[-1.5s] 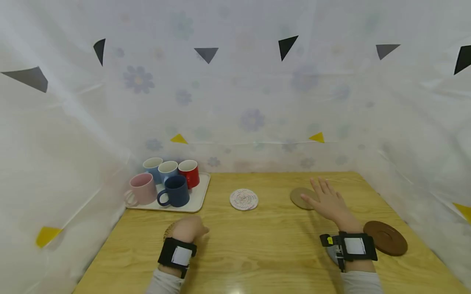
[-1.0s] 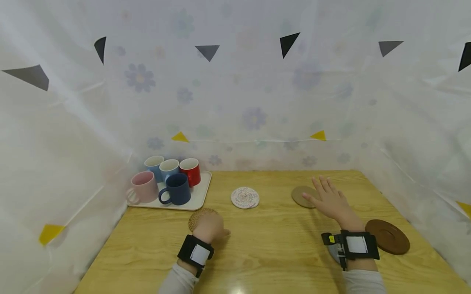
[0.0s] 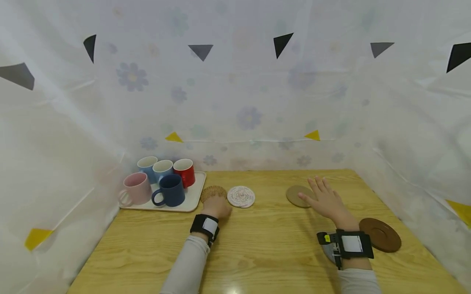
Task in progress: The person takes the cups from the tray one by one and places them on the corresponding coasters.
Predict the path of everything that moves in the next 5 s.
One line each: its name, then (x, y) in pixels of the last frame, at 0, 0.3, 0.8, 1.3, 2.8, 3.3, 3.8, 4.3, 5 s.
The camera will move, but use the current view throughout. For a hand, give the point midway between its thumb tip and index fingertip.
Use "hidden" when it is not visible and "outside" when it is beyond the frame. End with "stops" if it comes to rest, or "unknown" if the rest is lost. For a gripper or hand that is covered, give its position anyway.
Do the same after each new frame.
tan round coaster: (299, 196) (299, 196) (299, 196) (299, 196) (281, 194) (275, 193) stops
light blue round coaster: (328, 252) (328, 252) (328, 252) (328, 252) (328, 252) (328, 252) (328, 252) (343, 251) (320, 224)
left hand: (229, 207) (230, 201) (243, 206) (245, 200) (221, 198) (219, 200) (215, 202) (209, 212) (207, 218)

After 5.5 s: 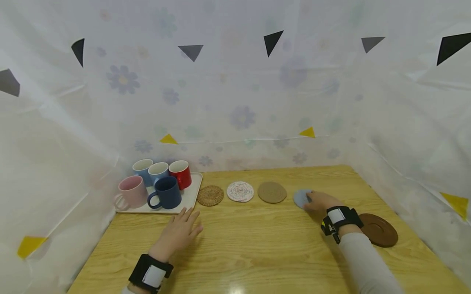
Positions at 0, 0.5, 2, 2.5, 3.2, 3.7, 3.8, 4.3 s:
dark brown wooden coaster: (378, 229) (378, 229) (371, 225) (350, 207) (333, 192) (328, 190) (327, 189) (333, 192)
left hand: (203, 220) (202, 221) (207, 222) (204, 223) (198, 226) (175, 218) (169, 216) unknown
right hand: (307, 201) (304, 193) (370, 229) (348, 211) (331, 195) (326, 188) (322, 187) unknown

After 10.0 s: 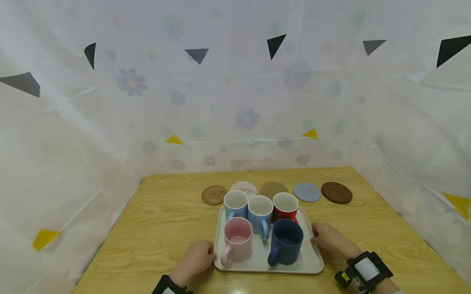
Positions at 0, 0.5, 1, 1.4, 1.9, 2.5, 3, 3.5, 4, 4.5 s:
pink mug: (238, 238) (241, 239) (241, 238) (243, 238) (229, 192) (212, 182) stops
left hand: (216, 258) (229, 242) (236, 251) (236, 249) (219, 205) (211, 187) (212, 191) (213, 193) (216, 189) (235, 215)

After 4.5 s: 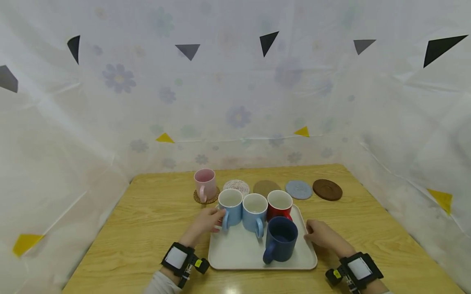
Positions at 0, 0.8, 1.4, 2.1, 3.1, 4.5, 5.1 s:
light blue mug: (230, 207) (232, 200) (230, 175) (235, 179) stops
red mug: (280, 205) (280, 205) (280, 205) (280, 205) (280, 205) (279, 204) (280, 188)
left hand: (228, 214) (229, 209) (234, 183) (240, 186) (215, 216) (216, 231) (216, 231)
right hand: (309, 236) (309, 236) (309, 236) (309, 236) (309, 235) (289, 219) (292, 196)

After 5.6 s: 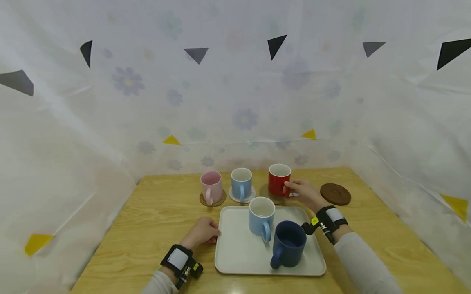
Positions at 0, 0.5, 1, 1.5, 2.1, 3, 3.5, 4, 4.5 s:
right hand: (287, 186) (282, 189) (279, 193) (296, 194) (305, 227) (289, 266) (295, 262) (313, 261) (317, 244)

